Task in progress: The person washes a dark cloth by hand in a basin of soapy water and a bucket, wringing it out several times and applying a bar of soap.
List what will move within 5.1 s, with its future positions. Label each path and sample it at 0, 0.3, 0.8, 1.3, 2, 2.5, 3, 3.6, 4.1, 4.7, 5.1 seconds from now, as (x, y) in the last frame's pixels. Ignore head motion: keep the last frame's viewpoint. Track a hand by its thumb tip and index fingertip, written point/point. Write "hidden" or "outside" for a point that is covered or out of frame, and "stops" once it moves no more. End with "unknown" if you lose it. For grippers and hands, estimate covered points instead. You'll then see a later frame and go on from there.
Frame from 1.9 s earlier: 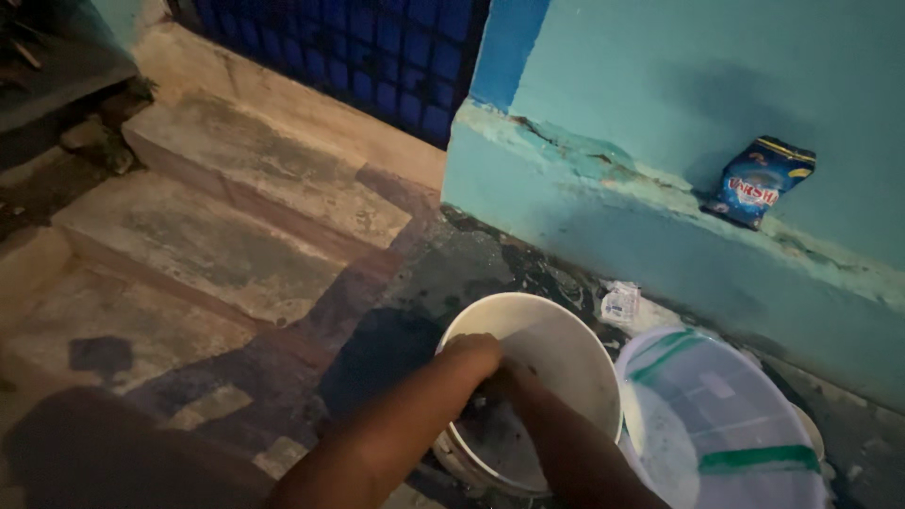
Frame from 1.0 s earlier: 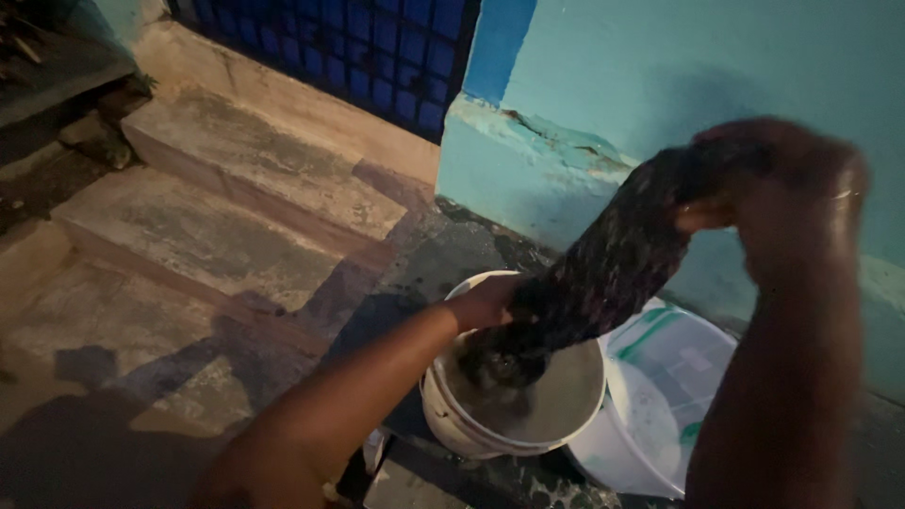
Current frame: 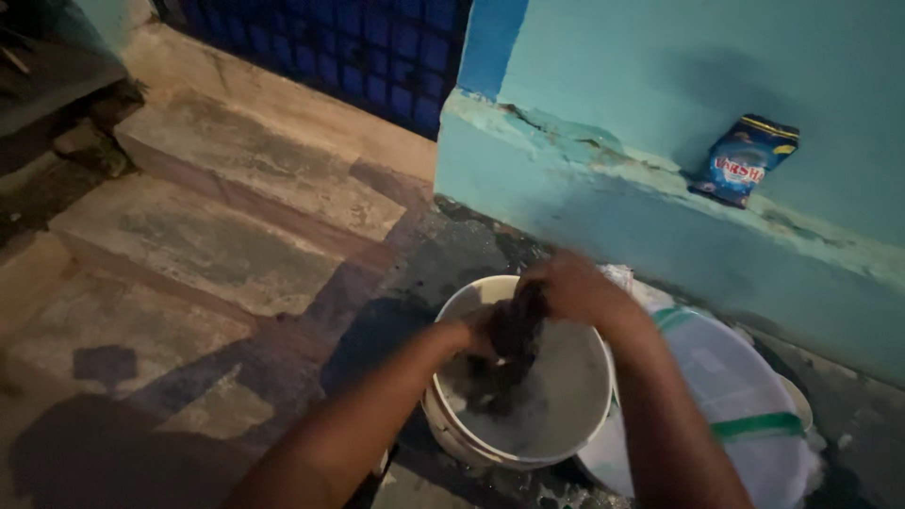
dark patterned cloth: (515, 339) (541, 315) (499, 383) (505, 364) (581, 283) (498, 368) (494, 389) (553, 316) (548, 328) (499, 396) (502, 382)
left hand: (496, 365)/(517, 333) (497, 358)/(509, 324) (484, 354)/(480, 341) (514, 347)/(516, 299) (548, 320)/(559, 286) (485, 348)/(498, 326) (480, 364)/(484, 350) (565, 295)/(557, 262) (567, 306)/(563, 291) (483, 337)/(486, 335) (482, 333)/(485, 328)
right hand: (543, 303)/(522, 289) (607, 251)/(580, 225) (509, 384)/(506, 383) (537, 328)/(522, 308) (700, 153)/(679, 155) (514, 338)/(508, 336) (501, 375)/(490, 376) (636, 242)/(615, 222) (636, 263)/(616, 246) (499, 384)/(492, 385) (494, 364)/(485, 364)

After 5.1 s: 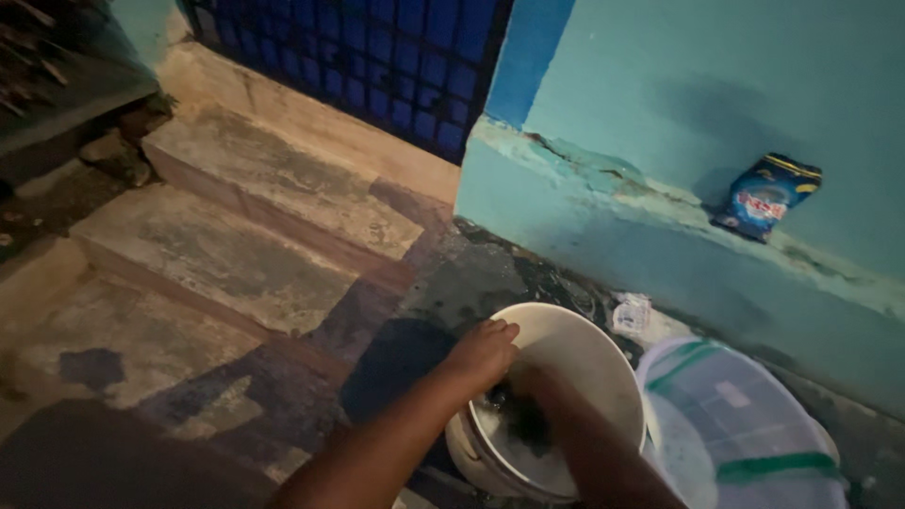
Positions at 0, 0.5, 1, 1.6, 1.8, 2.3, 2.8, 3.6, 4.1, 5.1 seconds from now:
dark patterned cloth: (520, 413) (594, 339) (536, 395) (518, 428) (521, 417) (566, 339) (564, 332) (521, 378) (534, 364) (516, 398)
left hand: (507, 362)/(510, 357) (576, 363)/(577, 303) (546, 356)/(553, 327) (509, 403)/(511, 384) (511, 394)/(516, 366) (579, 345)/(581, 314) (513, 363)/(515, 345) (522, 400)/(510, 360) (504, 376)/(508, 364) (498, 406)/(495, 398)
right hand: (513, 394)/(503, 394) (688, 272)/(664, 267) (574, 362)/(565, 354) (522, 427)/(515, 422) (531, 408)/(521, 401) (640, 296)/(621, 274) (647, 296)/(634, 266) (570, 337)/(557, 320) (619, 316)/(610, 294) (534, 402)/(535, 404)

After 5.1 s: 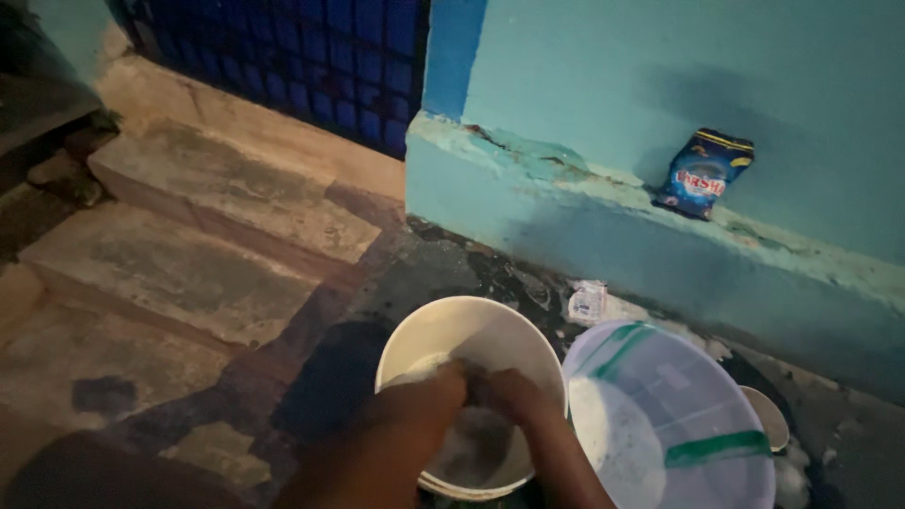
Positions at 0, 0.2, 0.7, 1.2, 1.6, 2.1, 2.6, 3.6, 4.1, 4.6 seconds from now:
dark patterned cloth: (474, 389) (478, 401) (476, 365) (473, 398) (469, 380) (480, 351) (476, 390) (493, 344) (460, 395) (464, 364)
left hand: (459, 398)/(457, 390) (466, 391)/(467, 383) (516, 307)/(533, 291) (437, 406)/(445, 397) (473, 355)/(492, 343) (518, 301)/(539, 283) (431, 420)/(447, 403) (517, 328)/(544, 228) (466, 337)/(473, 312) (441, 310)/(451, 288)
right hand: (487, 392)/(490, 393) (509, 365)/(501, 358) (521, 333)/(520, 322) (501, 357)/(492, 349) (517, 337)/(511, 321) (542, 326)/(552, 301) (481, 371)/(484, 372) (512, 337)/(562, 221) (460, 379)/(463, 363) (499, 318)/(504, 302)

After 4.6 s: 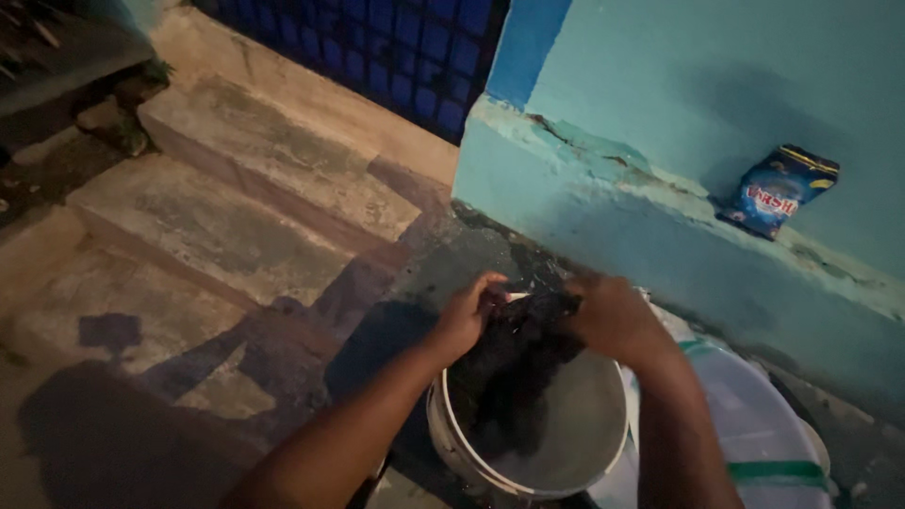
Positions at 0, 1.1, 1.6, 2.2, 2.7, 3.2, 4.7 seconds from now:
dark patterned cloth: (515, 361) (491, 384) (574, 309) (580, 290) (611, 303) (542, 318) (582, 307)
left hand: (493, 303)/(505, 282) (522, 319)/(529, 294) (571, 358)/(529, 258) (586, 361)/(553, 307) (542, 321)/(539, 295) (522, 315)/(520, 278) (600, 346)/(600, 300)
right hand: (561, 320)/(566, 304) (516, 349)/(505, 340) (648, 234)/(638, 204) (703, 243)/(702, 204) (805, 310)/(812, 290) (590, 384)/(640, 299) (615, 280)/(653, 225)

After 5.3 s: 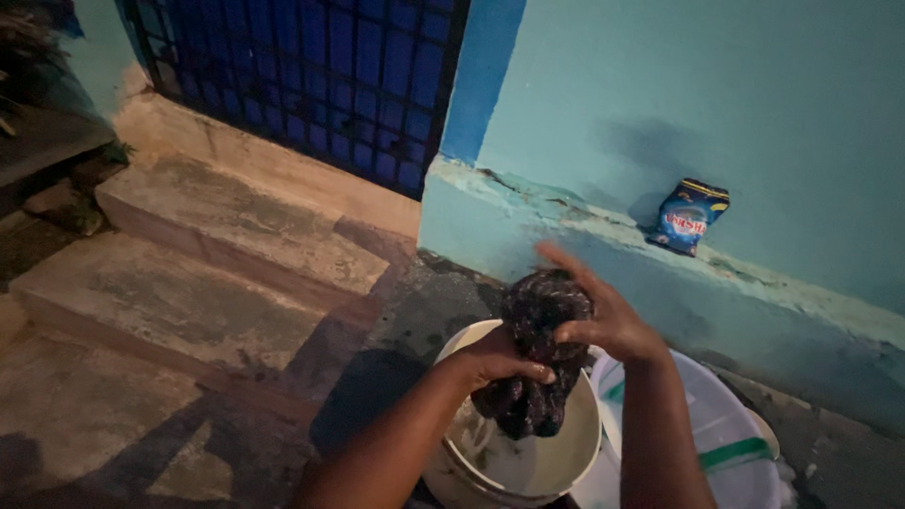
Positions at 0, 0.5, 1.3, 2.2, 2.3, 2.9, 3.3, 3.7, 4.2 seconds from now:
dark patterned cloth: (539, 346) (538, 366) (517, 370) (536, 336) (535, 326) (551, 355) (535, 353) (524, 359) (545, 324)
left hand: (549, 383)/(556, 337) (548, 394)/(548, 359) (537, 379)/(524, 365) (564, 367)/(533, 317) (553, 359)/(543, 321) (568, 387)/(564, 340) (556, 355)/(546, 331) (543, 358)/(530, 345) (523, 330)/(567, 354)
right hand: (558, 339)/(548, 259) (530, 313)/(541, 297) (516, 326)/(538, 303) (523, 304)/(560, 256) (539, 332)/(572, 247) (540, 320)/(556, 293) (532, 304)/(547, 288) (529, 311)/(545, 298) (563, 291)/(585, 285)

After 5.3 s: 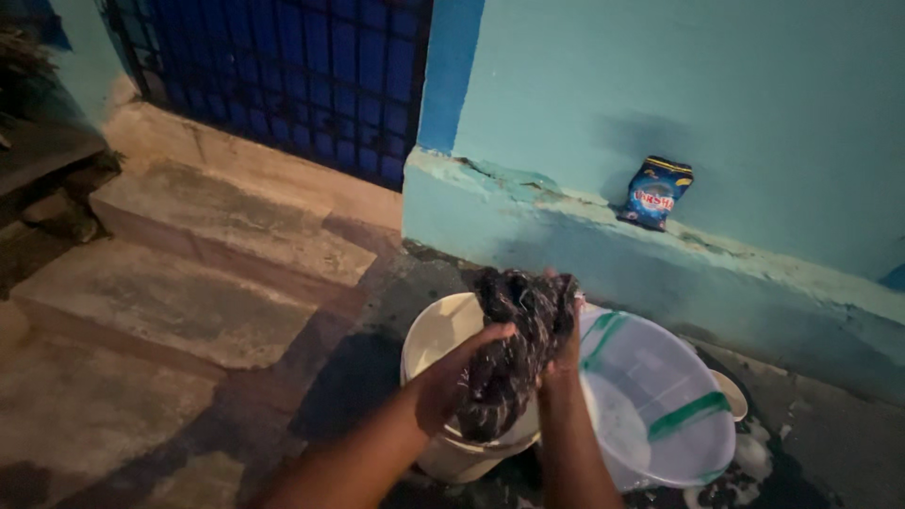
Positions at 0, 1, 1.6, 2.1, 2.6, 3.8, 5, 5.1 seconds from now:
dark patterned cloth: (516, 346) (506, 358) (529, 353) (529, 325) (522, 333) (504, 380) (493, 369) (491, 368)
left hand: (517, 334)/(547, 353) (532, 378)/(509, 339) (537, 345)/(545, 348) (522, 290)/(564, 316) (511, 308)/(545, 324) (525, 381)/(502, 361) (517, 382)/(505, 354) (515, 380)/(499, 353)
right hand: (578, 298)/(538, 269) (510, 305)/(517, 299) (550, 233)/(522, 254) (577, 286)/(524, 266) (594, 284)/(549, 264) (506, 305)/(508, 307) (500, 307)/(506, 300) (496, 305)/(505, 298)

